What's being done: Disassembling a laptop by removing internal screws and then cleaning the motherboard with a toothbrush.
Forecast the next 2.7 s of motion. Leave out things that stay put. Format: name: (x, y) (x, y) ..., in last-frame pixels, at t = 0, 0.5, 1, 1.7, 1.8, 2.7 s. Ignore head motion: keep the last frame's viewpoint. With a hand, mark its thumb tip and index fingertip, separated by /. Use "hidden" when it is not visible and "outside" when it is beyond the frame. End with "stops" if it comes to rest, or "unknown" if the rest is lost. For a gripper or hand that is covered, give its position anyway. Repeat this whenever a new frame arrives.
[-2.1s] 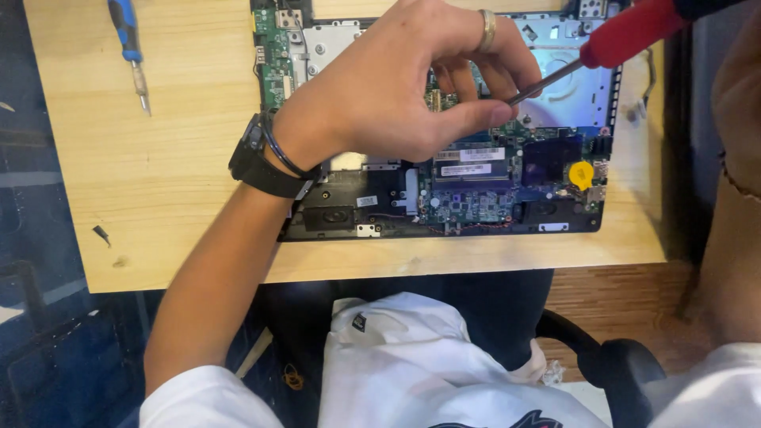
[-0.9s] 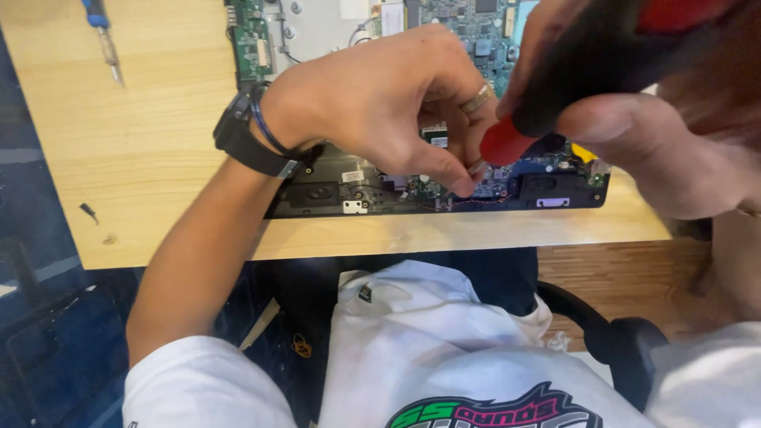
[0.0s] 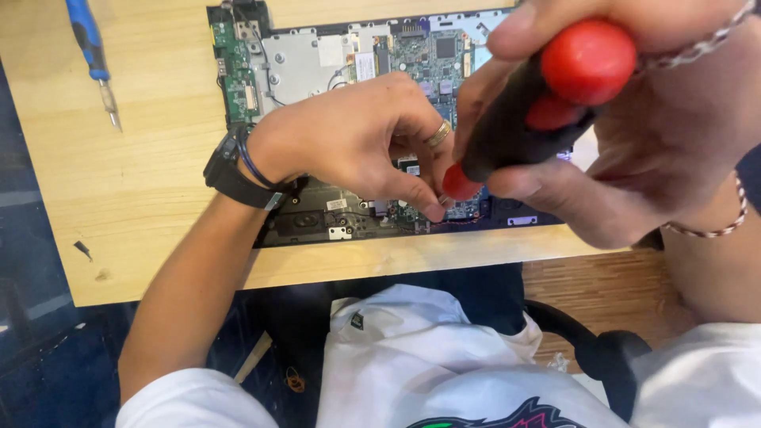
red and black screwdriver: (517, 125) (446, 291) (488, 301) (460, 307) (465, 327) (486, 288)
left hand: (443, 226)/(438, 201) (395, 228)/(381, 225) (430, 249)/(430, 242) (453, 247)/(433, 238) (448, 250)/(446, 255) (444, 239)/(437, 246)
right hand: (493, 182)/(504, 43) (486, 301)/(445, 287) (477, 339)/(505, 344) (539, 314)/(499, 305) (502, 327)/(474, 293) (462, 345)/(441, 282)

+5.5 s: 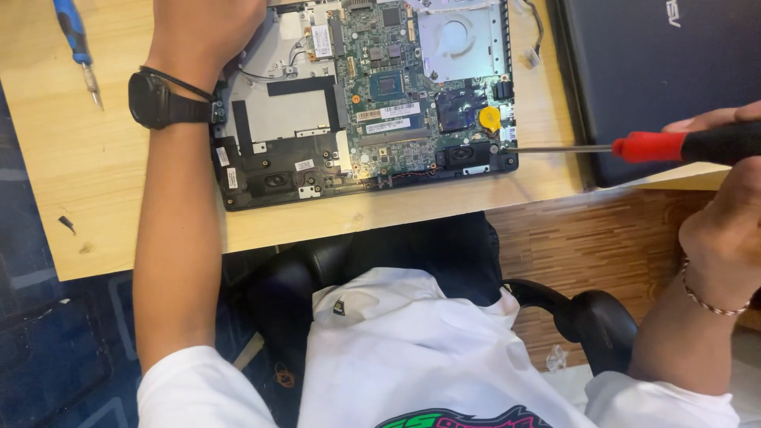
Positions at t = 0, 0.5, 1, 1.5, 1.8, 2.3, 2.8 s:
red and black screwdriver: (660, 147) (660, 144) (669, 141) (680, 130) (647, 109) (645, 109) (648, 116)
left hand: (274, 20)/(253, 7) (265, 75)/(250, 62) unknown
right hand: (760, 150)/(711, 132) outside/(705, 138) outside/(725, 127) (696, 148)/outside (564, 122)/(717, 68) (592, 172)/(656, 68) (600, 160)/(675, 39)

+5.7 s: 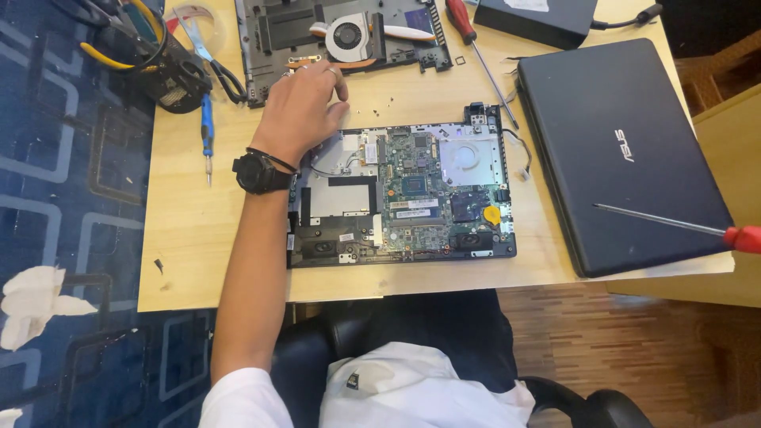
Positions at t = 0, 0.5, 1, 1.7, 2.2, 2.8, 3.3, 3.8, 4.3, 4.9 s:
red and black screwdriver: hidden hidden (681, 159) (526, 74) (562, 97) (517, 100) (516, 103) (518, 104) (513, 105) (573, 121)
left hand: (341, 103)/(338, 102) (350, 111)/(335, 111) (359, 67)/(349, 76) (391, 79)/(376, 88) (392, 83)/(372, 97) (392, 86)/(375, 98) (393, 88)/(378, 99) (394, 89)/(379, 99) (401, 89)/(386, 99) (529, 172)/(513, 181)

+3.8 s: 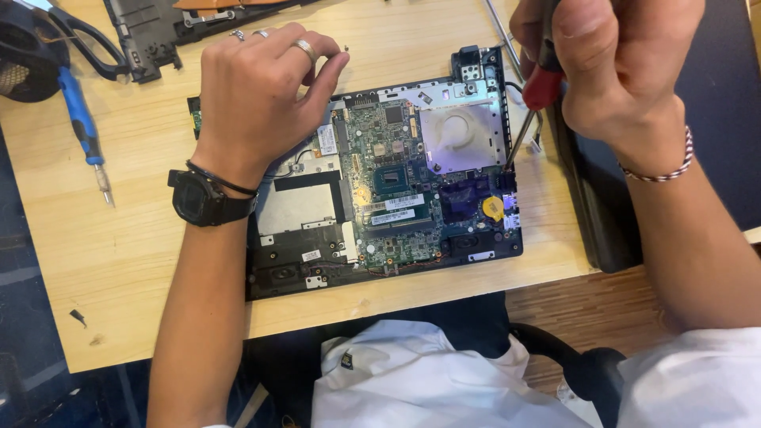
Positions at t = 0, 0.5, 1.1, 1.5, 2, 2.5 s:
red and black screwdriver: (542, 86) (539, 99) (654, 151) (682, 146) (669, 139) (662, 155)
left hand: (344, 49)/(325, 67) (355, 53)/(334, 70) (549, 177)/(525, 186) (571, 202)/(528, 173) (570, 197)/(536, 171) (564, 180)/(543, 167)
right hand: (575, 12)/(537, 37) (542, 64)/(553, 43) (572, 183)/(651, 119) (584, 174)/(691, 110) (594, 158)/(667, 72) (561, 170)/(662, 68)

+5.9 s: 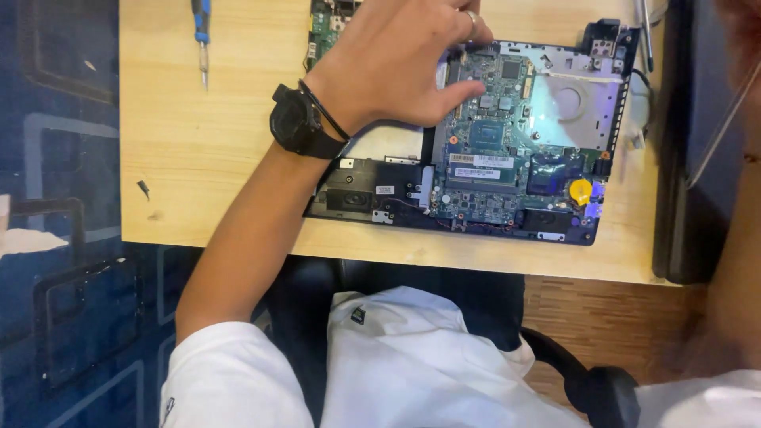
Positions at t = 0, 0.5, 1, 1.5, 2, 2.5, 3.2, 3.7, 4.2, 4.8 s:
red and black screwdriver: hidden hidden hidden (592, 67) (545, 82) (544, 55) (552, 147) (547, 166) (552, 153) (562, 146)
green laptop motherboard: (490, 145) (490, 145) (490, 145) (490, 145) (490, 145) (490, 145) (508, 146) (496, 152) stops
left hand: (485, 89)/(480, 39) (459, 48)/(463, 41) (423, 34)/(448, 50) (437, 35)/(453, 51) (458, 66)/(450, 48) (463, 71)/(449, 47) (453, 66)/(440, 45) unknown

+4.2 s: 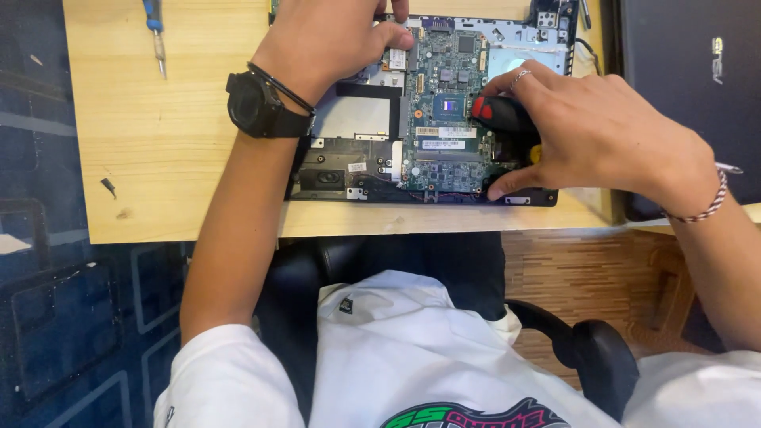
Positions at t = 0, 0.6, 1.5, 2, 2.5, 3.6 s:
red and black screwdriver: (509, 115) (517, 109) (513, 125) (490, 90) (485, 119) outside
green laptop motherboard: (452, 118) (452, 117) (453, 114) (446, 108) (442, 113) (425, 69)
right hand: (493, 196)/(498, 97) (488, 184)/(508, 97) (490, 172)/(505, 82) (462, 124)/(474, 68) (456, 146)/(477, 104) outside

